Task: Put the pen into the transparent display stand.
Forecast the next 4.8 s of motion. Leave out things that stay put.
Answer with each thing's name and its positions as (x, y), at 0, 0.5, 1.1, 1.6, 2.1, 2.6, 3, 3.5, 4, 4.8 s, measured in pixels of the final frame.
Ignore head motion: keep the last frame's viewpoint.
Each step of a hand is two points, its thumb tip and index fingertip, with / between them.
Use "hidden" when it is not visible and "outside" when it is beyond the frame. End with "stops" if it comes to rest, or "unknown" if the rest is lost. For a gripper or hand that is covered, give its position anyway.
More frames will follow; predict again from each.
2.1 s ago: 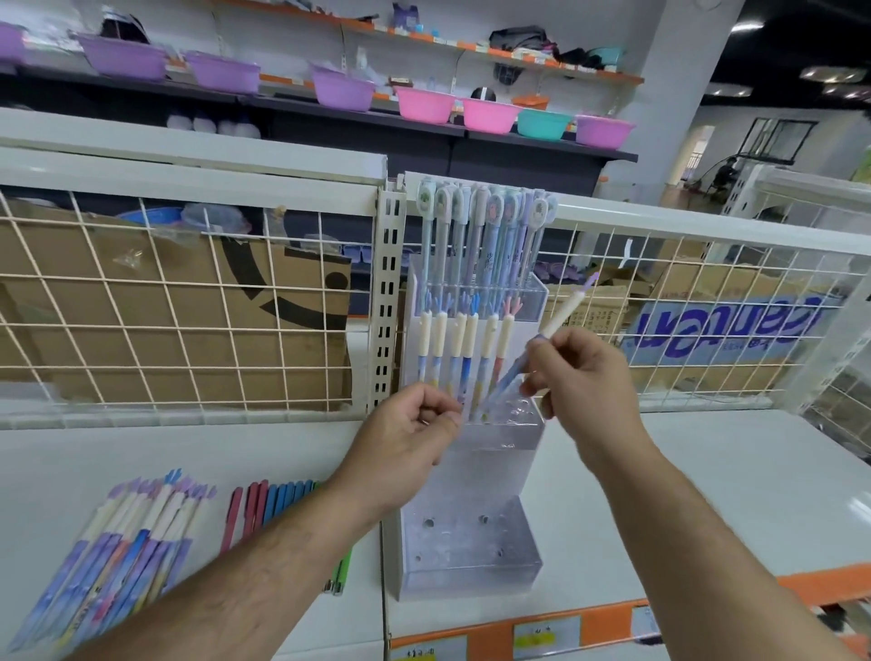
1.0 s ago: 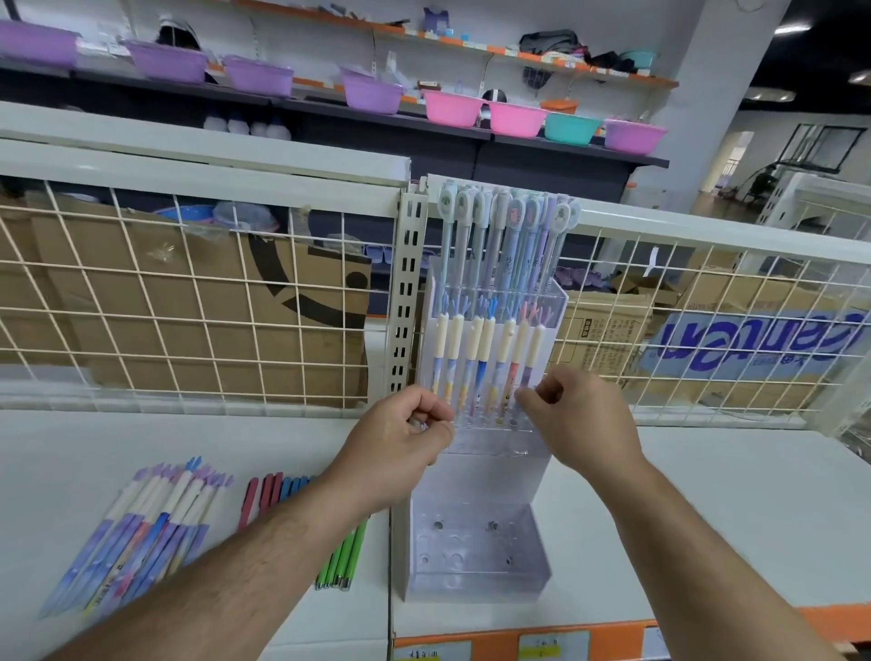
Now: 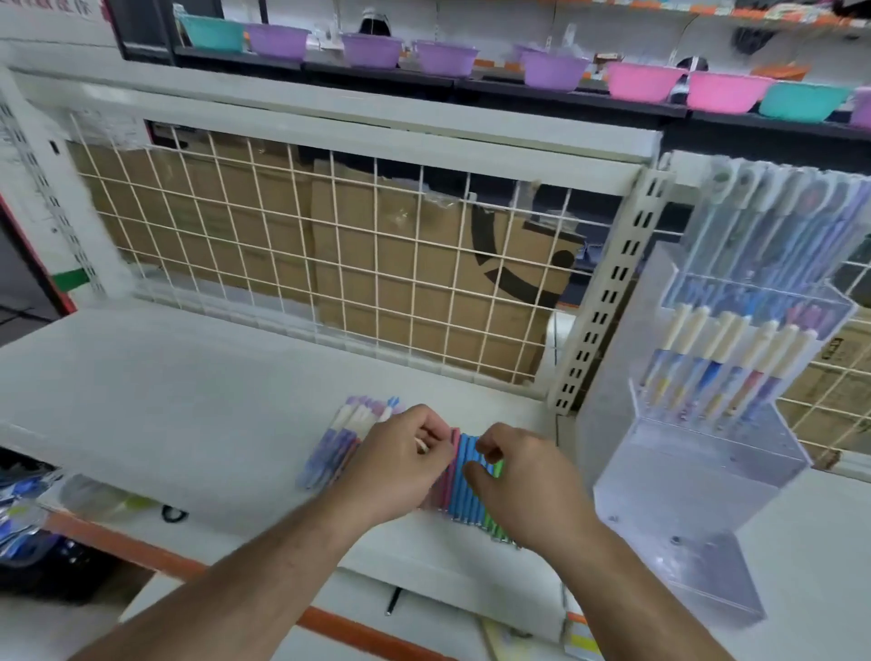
purple pen with cream grip: hidden hidden hidden hidden (369, 426) (456, 431) (604, 421) (746, 354) (674, 354) (665, 361)
purple pen with cream grip: hidden hidden hidden hidden hidden (444, 445) (561, 448) (587, 435) (571, 429) (623, 447)
blue and pink pen with cream grip: (372, 446) (372, 446) (364, 441) (364, 438) (355, 418) (443, 425) (551, 425) (579, 417) (562, 414) (608, 438)
left hand: (444, 443)/(450, 444) (393, 451)/(373, 431) (381, 438)/(362, 436) (376, 430)/(366, 433) (379, 408)/(384, 418) (463, 426)/(474, 443) (579, 423)/(586, 445) (595, 417)/(616, 428) (579, 425)/(605, 423) (620, 451)/(647, 471)
right hand: (467, 458)/(478, 451) (395, 474)/(399, 474) (380, 491)/(382, 487) (371, 493)/(385, 488) (394, 461)/(387, 480) (462, 418)/(458, 424) (613, 408)/(615, 422) (747, 351)/(741, 357) (673, 357)/(671, 371) (641, 413)/(652, 440)

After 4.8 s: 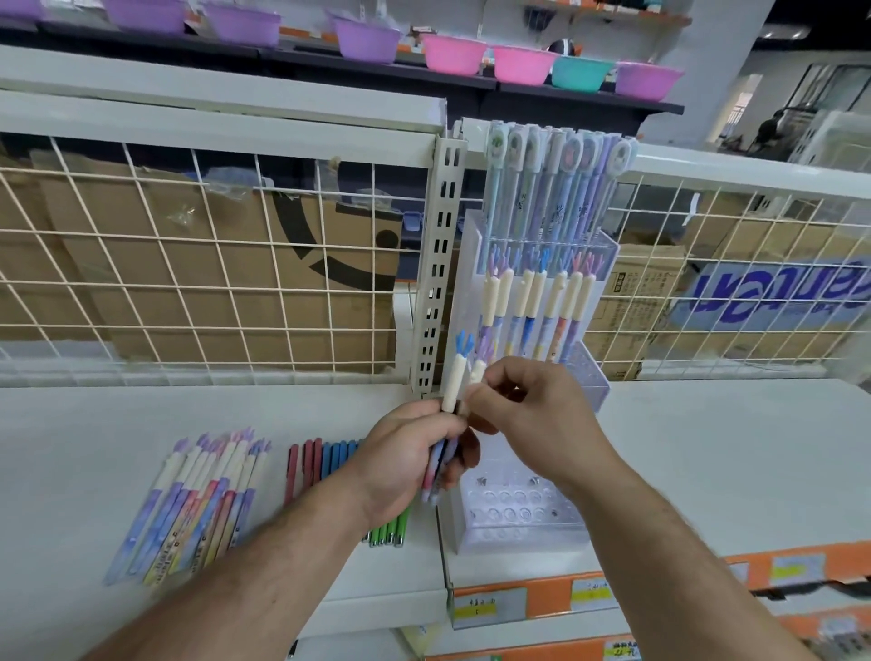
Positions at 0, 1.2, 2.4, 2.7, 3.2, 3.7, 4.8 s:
purple pen with cream grip: (459, 423) (504, 323) (503, 328) (503, 328) (503, 328) (503, 328) hidden
blue and pink pen with cream grip: (445, 417) (424, 405) (577, 310) (549, 309) (529, 321) (520, 330) (520, 330)
left hand: (461, 424)/(481, 441) (428, 401)/(450, 417) (452, 412)/(460, 413) (438, 418)/(446, 418) (439, 422)/(447, 424) (447, 424)/(454, 426) (232, 495)/(230, 496)
right hand: (469, 385)/(482, 408) (509, 316)/(517, 342) (579, 301)/(571, 313) (557, 294)/(559, 313) (529, 316)/(548, 345) (519, 343)/(538, 360) (271, 509)/(278, 487)

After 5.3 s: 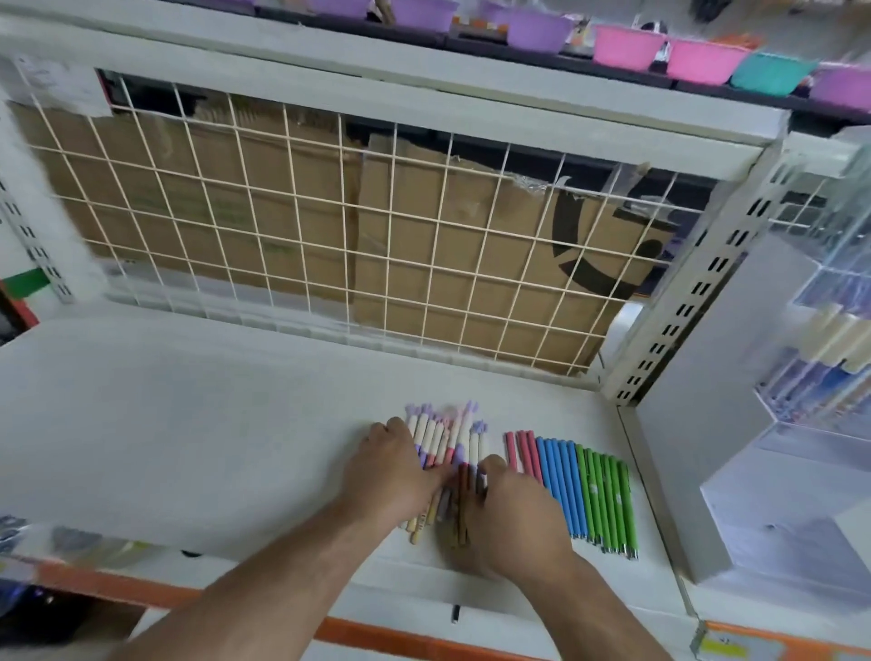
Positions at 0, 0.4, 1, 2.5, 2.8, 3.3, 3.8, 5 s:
lavender pen with cream grip: hidden hidden hidden (620, 436) (785, 448) outside outside outside
lavender pen with cream grip: hidden hidden hidden (608, 434) (757, 444) outside (833, 434) outside
lavender pen with cream grip: hidden hidden hidden (581, 457) (710, 469) (799, 479) (772, 455) (842, 465)
left hand: (459, 456)/(407, 445) (422, 443)/(399, 451) (420, 436)/(401, 443) (604, 411)/(611, 431) (735, 428)/(746, 423) (822, 437)/(828, 446) (798, 413)/(805, 420) (861, 420)/outside
right hand: (464, 480)/(477, 476) (468, 491)/(472, 478) (475, 503)/(469, 485) (596, 456)/(612, 496) (763, 431)/(764, 448) (855, 418)/(862, 445) outside (833, 462)/(851, 472)

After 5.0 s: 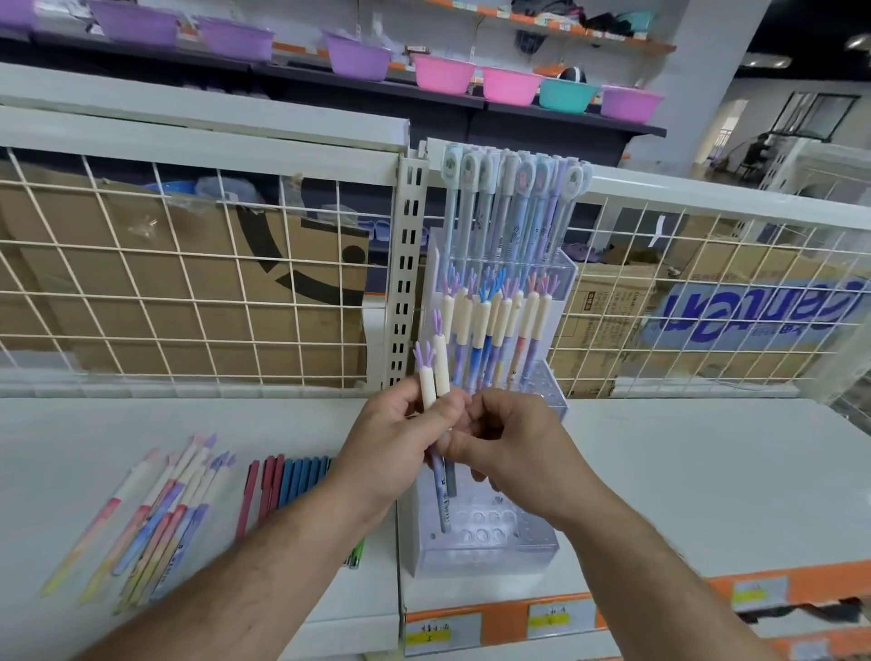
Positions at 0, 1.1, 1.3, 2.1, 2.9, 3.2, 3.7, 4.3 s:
lavender pen with cream grip: (445, 406) (563, 329) (535, 336) (512, 349) hidden hidden hidden hidden
lavender pen with cream grip: (434, 436) (410, 432) (408, 428) (441, 417) (554, 327) (531, 349) stops
left hand: (457, 390)/(470, 395) (430, 387)/(454, 405) (429, 384)/(451, 407) (443, 369)/(475, 364) (441, 413)/(452, 406) (438, 419)/(447, 409) (441, 416)/(444, 401) (427, 440)/(432, 423)
right hand: (434, 435)/(460, 440) (550, 330)/(546, 345) (527, 333)/(529, 352) (437, 440)/(450, 440) (543, 331)/(550, 340) (529, 357)/(535, 368) (522, 375)/(542, 388) (506, 424)/(511, 409)

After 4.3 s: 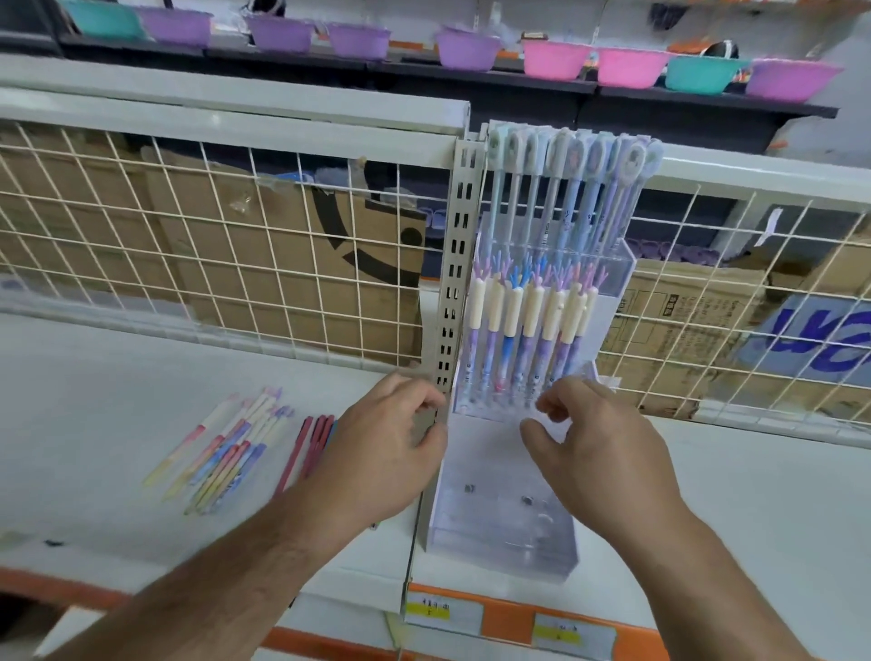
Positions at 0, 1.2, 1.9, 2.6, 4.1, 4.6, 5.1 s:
pink and yellow pen with cream grip: hidden hidden hidden hidden (517, 434) (628, 319) (614, 323)
pink and yellow pen with cream grip: hidden hidden hidden hidden (494, 450) (495, 433) (474, 428)
pink and yellow pen with cream grip: (188, 442) (188, 442) (200, 427) (169, 433) (484, 449) (485, 430) (463, 424)
light blue pen with white grip: hidden hidden (227, 433) (208, 432) stops
left hand: (441, 419)/(450, 405) (183, 437)/(186, 428) (211, 423)/(192, 427) (194, 424)/(182, 440) (514, 450)/(530, 468) (506, 430)/(529, 442) (485, 427)/(508, 441)
right hand: (527, 419)/(537, 405) (195, 464)/(216, 457) (213, 448)/(232, 454) (217, 453)/(239, 446) (522, 430)/(530, 452) (631, 306)/(626, 323) (619, 303)/(614, 319)

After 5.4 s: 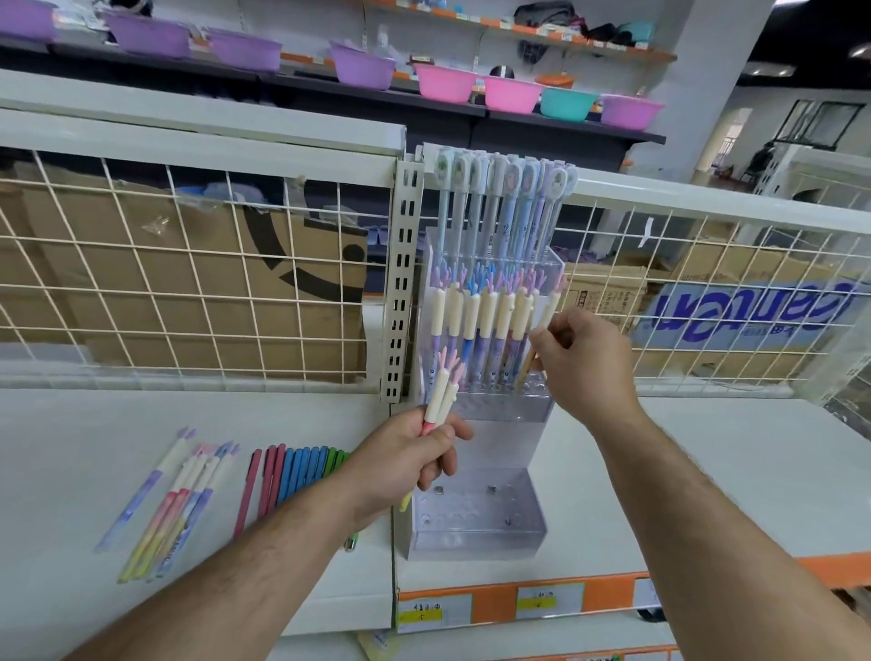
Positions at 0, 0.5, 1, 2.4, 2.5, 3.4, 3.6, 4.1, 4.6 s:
pink and yellow pen with cream grip: (438, 428) (441, 428) (444, 414) (438, 346) stops
pink and yellow pen with cream grip: (427, 429) (430, 423) (420, 428) (414, 415) (428, 396) (461, 346) stops
left hand: (446, 426)/(468, 434) (449, 433)/(474, 438) (439, 427)/(459, 444) (426, 415)/(443, 432) (429, 415)/(445, 440) (397, 419)/(407, 416) (399, 418)/(409, 416) (385, 446)/(391, 445) (309, 476)/(314, 471)
right hand: (539, 323)/(539, 342) (505, 370)/(516, 395) (443, 404)/(454, 413) (413, 397)/(421, 412) (431, 386)/(442, 406) (460, 347)/(467, 370) (457, 352)/(472, 375) (404, 471)/(405, 445) (338, 477)/(347, 465)

